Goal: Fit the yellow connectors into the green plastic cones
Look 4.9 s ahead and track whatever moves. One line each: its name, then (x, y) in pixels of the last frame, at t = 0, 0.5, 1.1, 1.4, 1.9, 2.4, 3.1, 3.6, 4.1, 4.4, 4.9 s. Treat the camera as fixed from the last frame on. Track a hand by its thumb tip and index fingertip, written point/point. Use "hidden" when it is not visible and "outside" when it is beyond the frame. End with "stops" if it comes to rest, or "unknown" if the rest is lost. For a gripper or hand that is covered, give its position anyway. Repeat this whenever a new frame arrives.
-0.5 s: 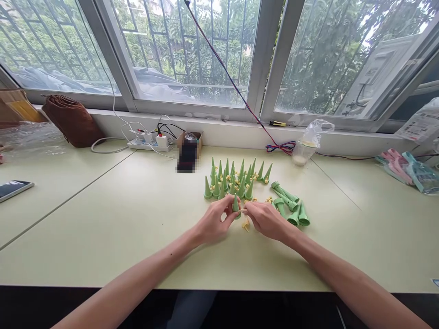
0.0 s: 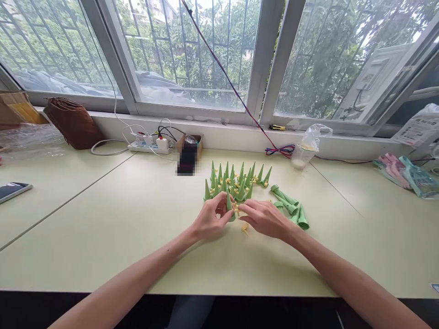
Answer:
left hand: (236, 211)/(233, 206) (231, 204)/(227, 200) (233, 206)/(232, 199) (233, 207)/(232, 198) (234, 207)/(233, 199) (234, 210)/(233, 201) (235, 212)/(237, 204) (237, 215)/(238, 210) (236, 211)/(237, 203) (236, 207)/(235, 197) (236, 210)/(234, 202)
right hand: (240, 215)/(242, 213) (233, 212)/(237, 211) (241, 210)/(238, 210) (242, 210)/(238, 208) (241, 211)/(238, 209) (240, 212)/(240, 212) (243, 211)/(246, 218) (242, 210)/(247, 218) (241, 209)/(244, 213) (242, 208)/(237, 206) (247, 207)/(238, 209)

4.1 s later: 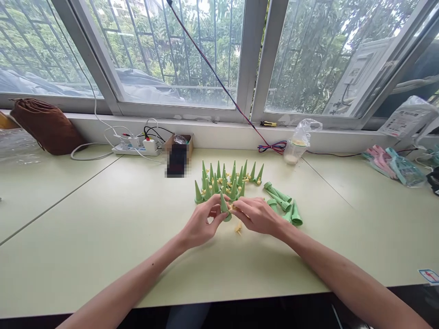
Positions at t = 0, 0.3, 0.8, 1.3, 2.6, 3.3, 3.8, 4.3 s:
right hand: (234, 210)/(238, 214) (235, 209)/(230, 207) (240, 207)/(232, 210) (241, 207)/(234, 211) (235, 211)/(238, 216) (233, 213)/(241, 220) stops

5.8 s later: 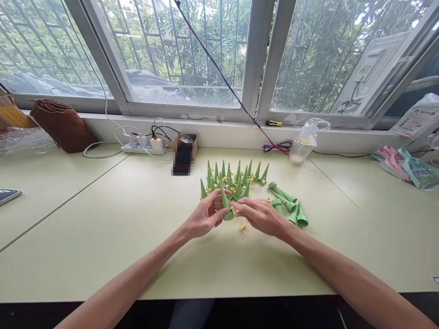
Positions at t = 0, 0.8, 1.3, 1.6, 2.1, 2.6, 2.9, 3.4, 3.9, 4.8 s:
left hand: (231, 207)/(231, 197) (235, 219)/(236, 208) (231, 219)/(234, 217) (230, 214)/(234, 210) (230, 207)/(231, 201) (233, 209)/(232, 201) (233, 210)/(231, 206) (232, 214)/(232, 209) (231, 216)/(232, 212) (230, 207)/(233, 200)
right hand: (239, 212)/(233, 209) (239, 212)/(243, 220) (237, 208)/(248, 221) (236, 206)/(246, 218) (236, 208)/(234, 203) (238, 208)/(236, 210) (240, 209)/(239, 214) (240, 212)/(241, 217) (242, 214)/(242, 218) (235, 214)/(237, 215)

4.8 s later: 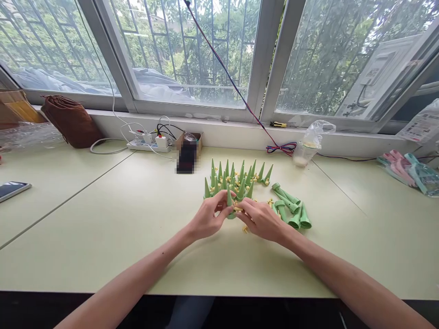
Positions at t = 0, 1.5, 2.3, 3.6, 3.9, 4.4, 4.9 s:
yellow connector: (237, 209) (238, 211) (240, 211) (237, 207) (236, 208) (236, 218) (235, 220)
left hand: (233, 206)/(236, 200) (237, 212)/(238, 208) (235, 216)/(237, 216) (231, 200)/(236, 198) (231, 200)/(236, 199) (235, 202)/(241, 203) (237, 204)/(242, 206)
right hand: (238, 213)/(239, 214) (241, 213)/(241, 217) (239, 207)/(253, 220) (237, 208)/(242, 220) (236, 212)/(241, 220) (238, 219)/(244, 227) (236, 222)/(240, 229)

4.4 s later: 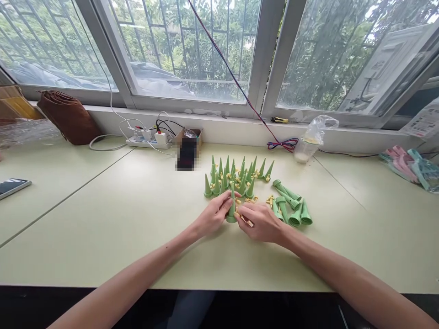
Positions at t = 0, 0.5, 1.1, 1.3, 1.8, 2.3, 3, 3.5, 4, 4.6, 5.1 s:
yellow connector: (237, 214) (236, 216) (235, 217) (235, 217) (237, 213) (238, 203) (235, 206) stops
left hand: (236, 198)/(241, 199) (238, 200)/(243, 202) (238, 200)/(243, 202) (238, 200)/(243, 202) (235, 198)/(240, 198) (234, 202)/(229, 206) (232, 207)/(234, 204) (234, 202)/(232, 197) (219, 186)/(217, 198) (236, 225)/(224, 228) (240, 224)/(237, 231)
right hand: (239, 216)/(245, 223) (237, 218)/(241, 225) (237, 218)/(242, 226) (237, 218)/(241, 225) (235, 216)/(240, 219) (259, 186)/(261, 194) (245, 218)/(248, 219) (251, 218)/(255, 225) (248, 219)/(251, 224) (248, 206)/(245, 208) (261, 191)/(256, 191)

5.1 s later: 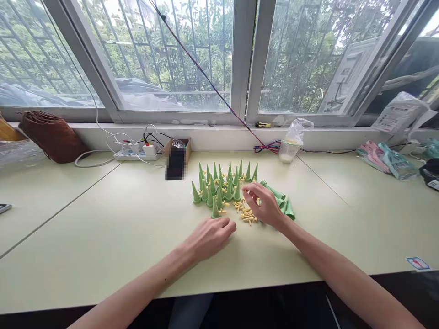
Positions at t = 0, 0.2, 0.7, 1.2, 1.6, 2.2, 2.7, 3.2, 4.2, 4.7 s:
left hand: (230, 228)/(228, 235) (228, 221)/(237, 225) (239, 210)/(246, 209) (208, 203)/(208, 209) (221, 210)/(213, 207) (223, 209)/(219, 216) (221, 205)/(219, 211) (223, 207)/(223, 212) (226, 210)/(225, 216) (226, 211)/(224, 217)
right hand: (246, 194)/(242, 195) (246, 192)/(244, 192) (247, 189)/(244, 190) (243, 195)/(241, 192) (239, 200)/(240, 201) (239, 202)/(237, 203) (236, 206)/(233, 206) (232, 209)/(230, 210) (230, 215)/(227, 214) (230, 213)/(232, 219)

